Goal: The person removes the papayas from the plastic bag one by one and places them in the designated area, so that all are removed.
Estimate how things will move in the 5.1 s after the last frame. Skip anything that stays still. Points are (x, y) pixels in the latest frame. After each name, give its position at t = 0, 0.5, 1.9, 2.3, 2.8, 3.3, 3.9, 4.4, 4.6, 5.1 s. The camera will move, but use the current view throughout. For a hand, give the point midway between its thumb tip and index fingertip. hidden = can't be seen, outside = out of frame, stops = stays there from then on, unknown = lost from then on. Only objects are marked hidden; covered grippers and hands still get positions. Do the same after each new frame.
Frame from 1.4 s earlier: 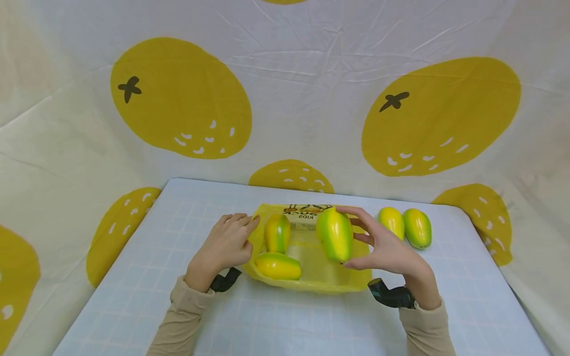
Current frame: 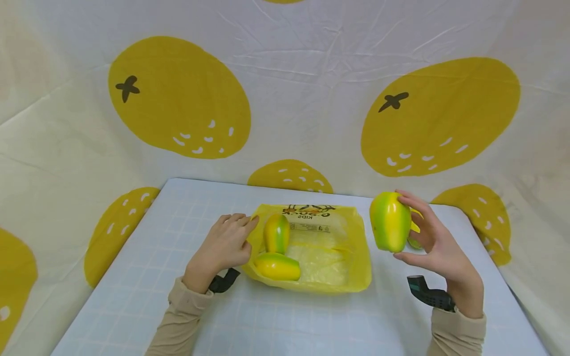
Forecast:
yellow-green papaya: (390, 222) (408, 212) (449, 210) (446, 224) (441, 230) (440, 231) (442, 233) (445, 233) (445, 233) (448, 236)
right hand: (401, 230) (415, 221) (453, 212) (449, 225) (443, 231) (439, 233) (443, 233) (443, 232) (444, 227) (441, 217)

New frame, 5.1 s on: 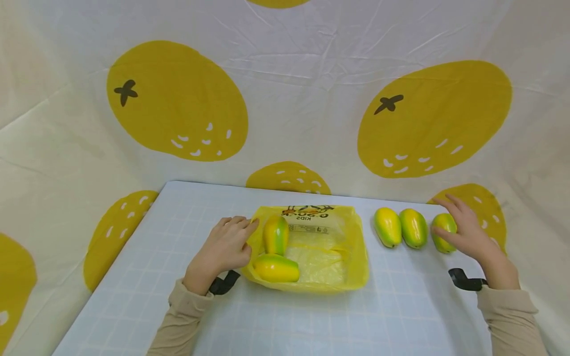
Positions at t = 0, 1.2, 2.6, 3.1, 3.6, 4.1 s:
right hand: (437, 216) (458, 225) (447, 207) (416, 198) (356, 212) (308, 228)

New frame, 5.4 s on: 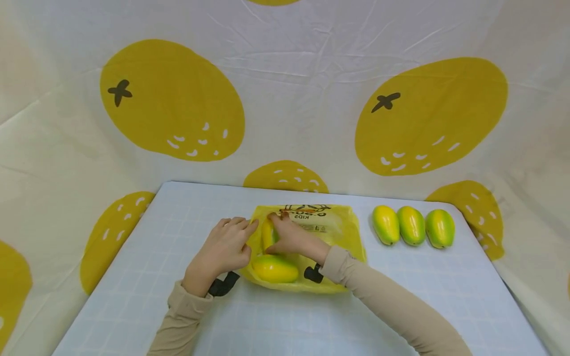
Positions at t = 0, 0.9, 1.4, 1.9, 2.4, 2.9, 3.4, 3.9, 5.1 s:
yellow-green papaya: (273, 234) (274, 235) (276, 235) (282, 238) (294, 237) (317, 235) (349, 237) (390, 235) (406, 263)
right hand: (264, 234) (265, 236) (270, 235) (274, 240) (288, 239) (319, 239) (362, 241) (404, 241) (412, 263)

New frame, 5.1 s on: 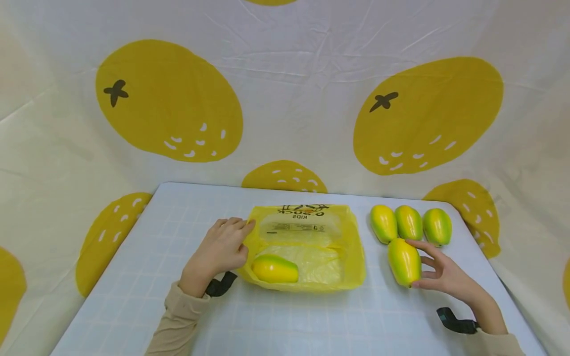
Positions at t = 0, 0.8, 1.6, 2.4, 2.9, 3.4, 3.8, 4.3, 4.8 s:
right hand: (411, 263) (404, 265) (403, 265) (406, 262) (404, 253) (392, 237) (381, 224) (361, 210) (320, 212)

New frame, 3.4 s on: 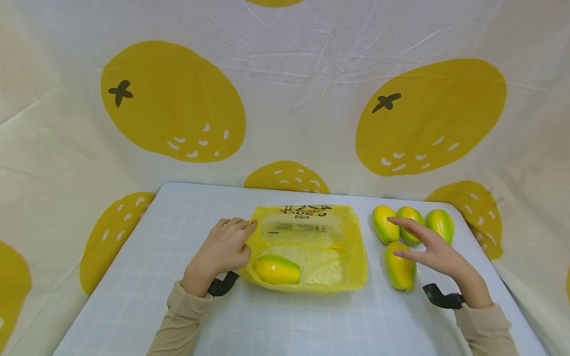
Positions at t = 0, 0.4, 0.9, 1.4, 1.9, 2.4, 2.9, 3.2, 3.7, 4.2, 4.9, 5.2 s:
yellow-green papaya: (277, 269) (277, 269) (277, 269) (277, 269) (277, 269) (277, 269) (275, 271) (276, 271) (276, 265) (286, 251) (306, 240) (319, 238)
right hand: (394, 238) (383, 224) (364, 210) (323, 212) (284, 247) (274, 271) (271, 273) (272, 273) (274, 266) (286, 254) (311, 244) (326, 243)

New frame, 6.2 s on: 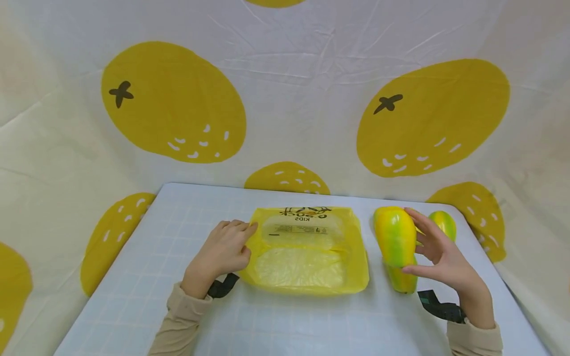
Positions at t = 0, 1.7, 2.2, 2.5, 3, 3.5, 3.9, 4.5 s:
yellow-green papaya: (395, 237) (437, 265) (431, 268) stops
right hand: (407, 242) (444, 266) (437, 269) (434, 269) stops

